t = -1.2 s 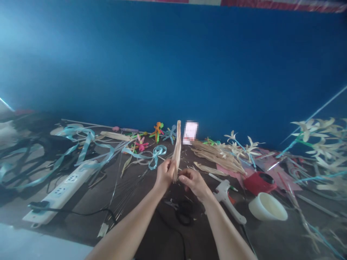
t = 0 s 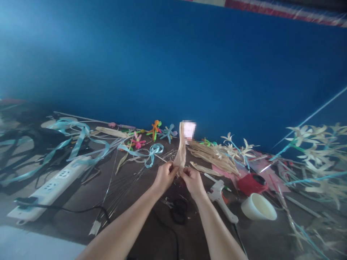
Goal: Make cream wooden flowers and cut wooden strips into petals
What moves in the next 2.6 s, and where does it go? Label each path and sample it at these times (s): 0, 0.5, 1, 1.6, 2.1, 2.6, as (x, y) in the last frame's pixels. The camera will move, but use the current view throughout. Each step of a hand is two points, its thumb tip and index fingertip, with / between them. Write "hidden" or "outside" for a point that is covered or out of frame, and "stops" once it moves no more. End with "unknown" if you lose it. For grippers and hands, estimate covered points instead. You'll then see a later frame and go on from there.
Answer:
broad cream wooden strip: (182, 149) (187, 148) (192, 150) (185, 155) (168, 187) (185, 150)
left hand: (177, 167)/(177, 171) (179, 167)/(179, 170) (180, 171)/(180, 172) (180, 171)/(178, 175) (180, 171)/(179, 174) (172, 167)/(170, 173)

